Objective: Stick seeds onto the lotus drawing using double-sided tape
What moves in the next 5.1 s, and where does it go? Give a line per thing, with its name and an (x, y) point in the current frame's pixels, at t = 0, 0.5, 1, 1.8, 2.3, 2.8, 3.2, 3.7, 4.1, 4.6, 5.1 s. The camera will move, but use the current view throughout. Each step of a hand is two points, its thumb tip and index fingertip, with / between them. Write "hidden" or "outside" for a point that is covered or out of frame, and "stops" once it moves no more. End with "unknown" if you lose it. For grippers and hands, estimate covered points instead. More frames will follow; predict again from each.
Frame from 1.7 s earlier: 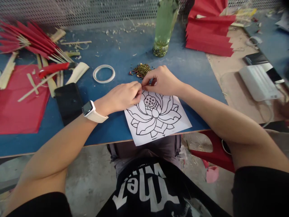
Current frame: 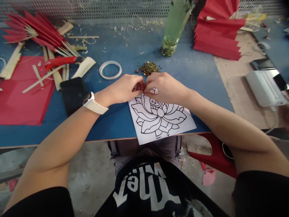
left hand: (137, 91)/(141, 92) (137, 91)/(141, 92) (138, 91)/(141, 91) (137, 91)/(141, 92) (138, 91)/(140, 92) (138, 90)/(141, 90) (139, 91)/(142, 91) (144, 91)/(145, 94) (144, 92)/(144, 93) (144, 92)/(145, 91) (135, 76)/(138, 78)
right hand: (146, 91)/(145, 97) (143, 91)/(145, 96) (144, 91)/(144, 96) (144, 91)/(145, 96) (145, 90)/(146, 95) (146, 91)/(145, 92) (148, 93)/(147, 93) (152, 86)/(152, 85) (149, 76)/(152, 79) (152, 88)/(152, 86) (147, 92)/(149, 88)

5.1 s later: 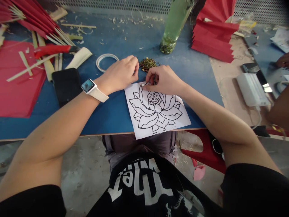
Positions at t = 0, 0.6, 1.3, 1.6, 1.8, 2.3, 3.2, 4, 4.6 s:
left hand: (133, 71)/(136, 74) (137, 73)/(138, 78) (149, 94)/(155, 91) (158, 121)/(170, 114) (159, 123)/(171, 117) stops
right hand: (144, 88)/(147, 84) (146, 85)/(147, 85) (153, 67)/(149, 68) (151, 65)/(152, 67) (150, 63)/(153, 67) (144, 82)/(144, 83) (142, 88)/(143, 89) (144, 88)/(144, 89) (144, 87)/(144, 89)

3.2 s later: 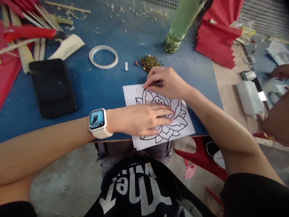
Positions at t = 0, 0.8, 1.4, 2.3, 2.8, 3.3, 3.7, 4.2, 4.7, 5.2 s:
small green seed: hidden hidden hidden hidden hidden hidden (155, 71) (149, 81) (144, 89) (145, 90)
right hand: (142, 89)/(143, 90) (145, 89)/(145, 90) (145, 88)/(144, 90) (153, 72)/(155, 70) (154, 73)/(155, 72) (155, 71)/(156, 74) (152, 69)/(155, 72) (149, 82)/(153, 75) (144, 89)/(143, 85) (147, 87)/(143, 93)

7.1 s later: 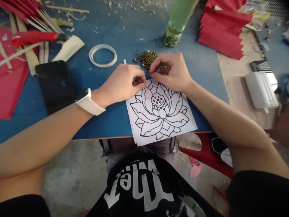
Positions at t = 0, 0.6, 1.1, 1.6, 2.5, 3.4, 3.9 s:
small green seed: hidden hidden (162, 68) (160, 65) (145, 86) (146, 85) (147, 86)
right hand: (148, 74)/(151, 75) (159, 73)/(158, 72) (158, 70)/(162, 70) (158, 67)/(160, 69) (147, 86)/(144, 90) (146, 86)/(147, 88) (146, 86)/(148, 86)

